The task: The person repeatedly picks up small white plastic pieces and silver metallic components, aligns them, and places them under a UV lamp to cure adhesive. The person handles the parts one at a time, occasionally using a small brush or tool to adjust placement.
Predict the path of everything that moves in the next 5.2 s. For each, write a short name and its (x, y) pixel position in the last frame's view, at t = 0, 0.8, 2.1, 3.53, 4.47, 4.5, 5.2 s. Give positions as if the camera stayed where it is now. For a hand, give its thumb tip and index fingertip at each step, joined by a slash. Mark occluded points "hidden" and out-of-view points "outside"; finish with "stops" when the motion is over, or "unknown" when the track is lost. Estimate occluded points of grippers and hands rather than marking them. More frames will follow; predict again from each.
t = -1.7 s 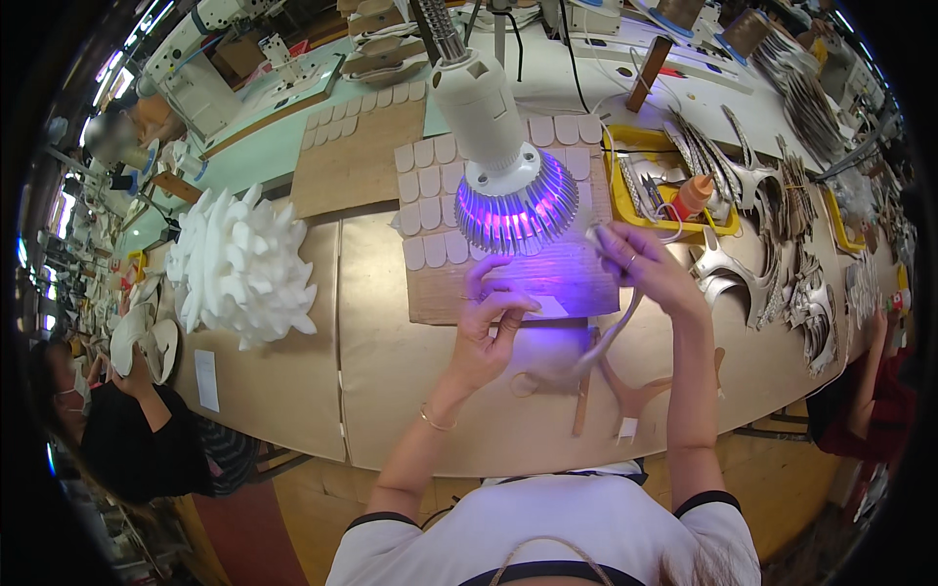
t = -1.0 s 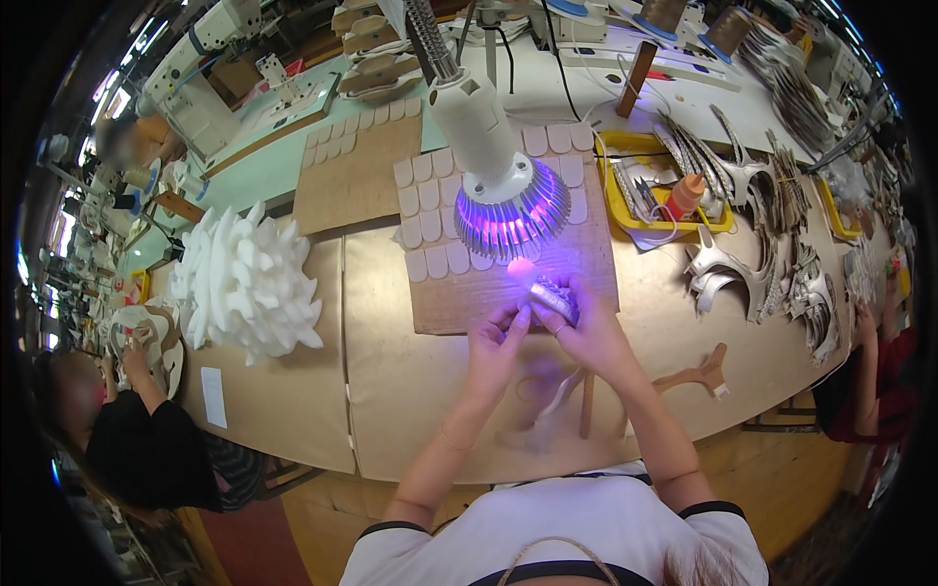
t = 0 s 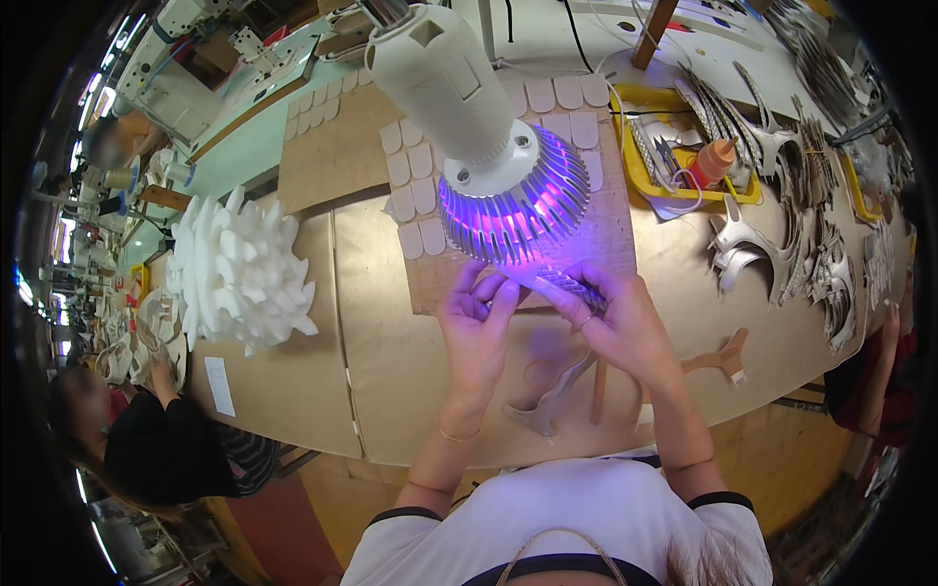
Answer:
silver Y-shaped sandal strap: (589, 359) (590, 358) (597, 368) (597, 372) (739, 359) (759, 356) (751, 243)
small white rounded tab: (520, 271) (521, 271) (529, 274) (525, 286) (767, 204) (802, 204) (732, 210)
silver Y-shaped sandal strap with tan backing: (699, 362) (699, 362) (699, 362) (699, 362) (699, 362) (699, 362) (655, 385)
left hand: (512, 281)/(497, 250) (516, 284)/(499, 255) (524, 299)/(495, 251) (535, 283)/(540, 271) (468, 284)/(478, 279) (468, 291)/(478, 286) (486, 316)/(489, 308)
right hand: (558, 296)/(561, 282) (563, 296)/(562, 282) (562, 295)/(572, 298) (561, 314)/(570, 318) (747, 331)/(727, 328) (776, 321)/(756, 317) (705, 320)/(706, 313)

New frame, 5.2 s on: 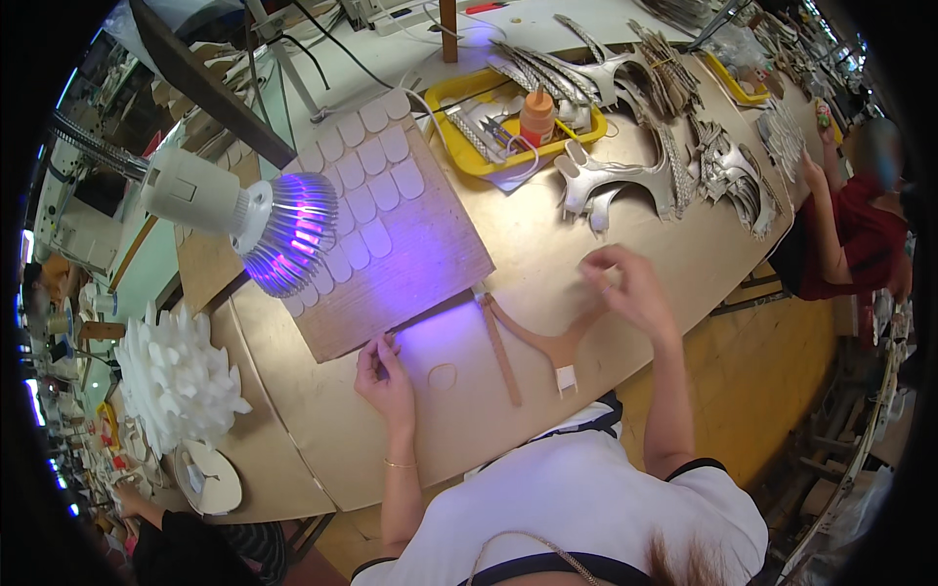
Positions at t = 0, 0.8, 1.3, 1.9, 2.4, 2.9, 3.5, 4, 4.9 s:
silver Y-shaped sandal strap with tan backing: (561, 347) (592, 304) (789, 406) (536, 315) (491, 307) (479, 320) (475, 333) stops
small white rounded tab: (377, 237) (377, 237) (407, 268) (446, 307) (435, 279) (380, 281) (378, 290) stops
left hand: (382, 344)/(385, 336) (392, 337)/(394, 329) (400, 252)/(385, 235) (417, 313)/(423, 301) (413, 289)/(405, 261) (361, 287)/(356, 276) (368, 298)/(348, 280) (373, 306)/(344, 280) (372, 306)/(340, 275)
right hand: (588, 267)/(591, 259) (579, 303)/(577, 290) (817, 357)/(813, 331) (477, 285)/(477, 277) (434, 273)/(434, 252) (422, 293)/(420, 279) (429, 301)/(420, 282) stops

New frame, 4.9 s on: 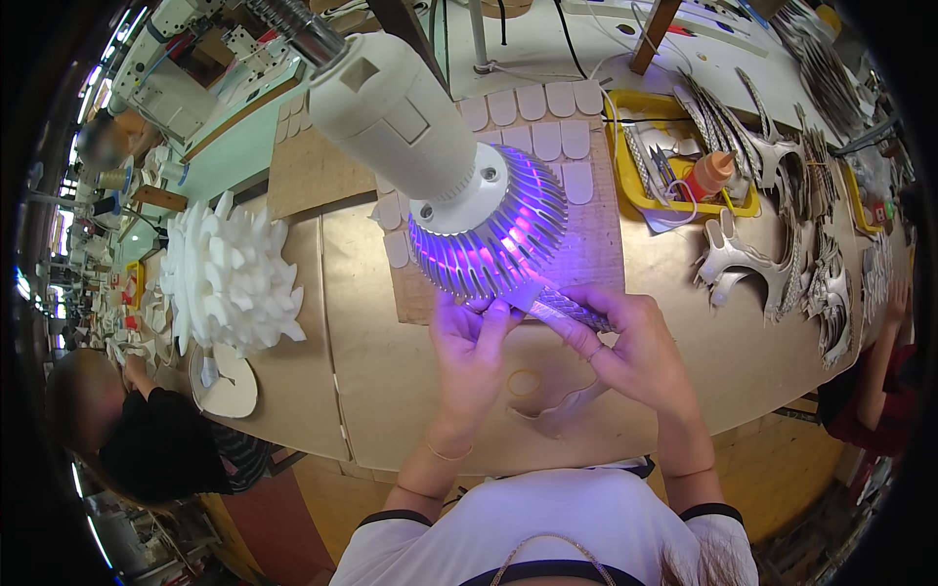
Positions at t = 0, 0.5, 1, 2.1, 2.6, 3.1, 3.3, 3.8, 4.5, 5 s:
silver Y-shaped sandal strap with tan backing: (599, 378) (598, 381) (600, 386) (599, 392) (596, 388) (604, 391) (606, 398) (607, 402) (603, 405) (594, 387)
small white rounded tab: (520, 294) (521, 295) (522, 301) (525, 302) (536, 300) (538, 300) (542, 307) (539, 320) (515, 318) (532, 282)
left hand: (500, 301)/(475, 254) (499, 299)/(474, 251) (493, 306)/(461, 252) (509, 308)/(512, 275) (532, 333)/(532, 287) (530, 332)/(527, 293) (525, 330)/(527, 300) (514, 345)/(526, 313) (525, 320)/(535, 284) (520, 286)/(531, 263)
right hand: (563, 326)/(559, 298) (563, 326)/(559, 298) (565, 317)/(563, 311) (557, 326)/(556, 321) (561, 331)/(552, 340) (562, 330)/(558, 344) (563, 336)/(568, 340) (562, 352)/(573, 346) (554, 350)/(560, 350) (550, 313)/(548, 328)

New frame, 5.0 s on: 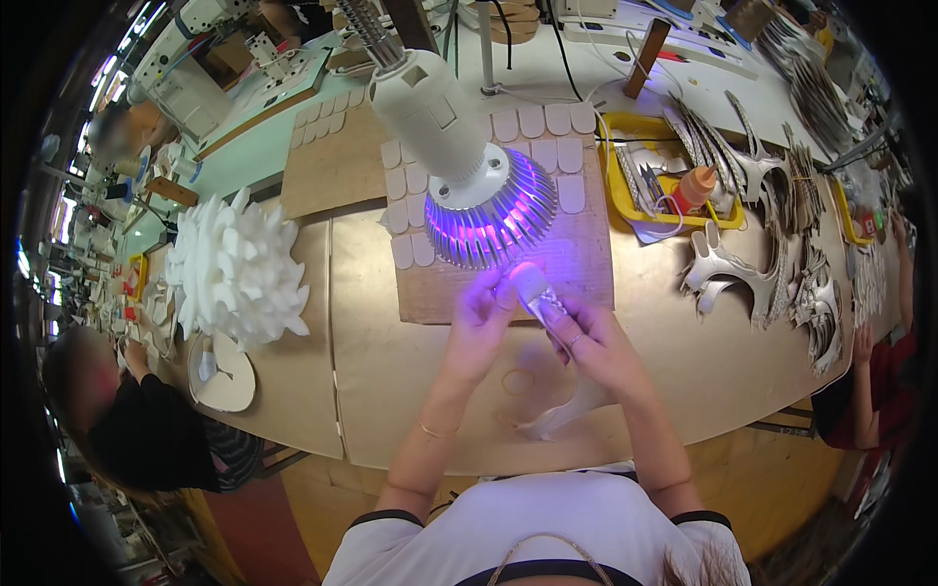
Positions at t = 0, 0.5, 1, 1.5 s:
small white rounded tab: (528, 281) (534, 284) (523, 283) (553, 293)
left hand: (516, 284)/(527, 265) (522, 313)/(542, 303) (511, 308)/(536, 296) (548, 285)/(555, 269)
right hand: (544, 310)/(542, 326) (551, 311)/(538, 329) (547, 314)/(540, 339) (557, 324)/(562, 319)

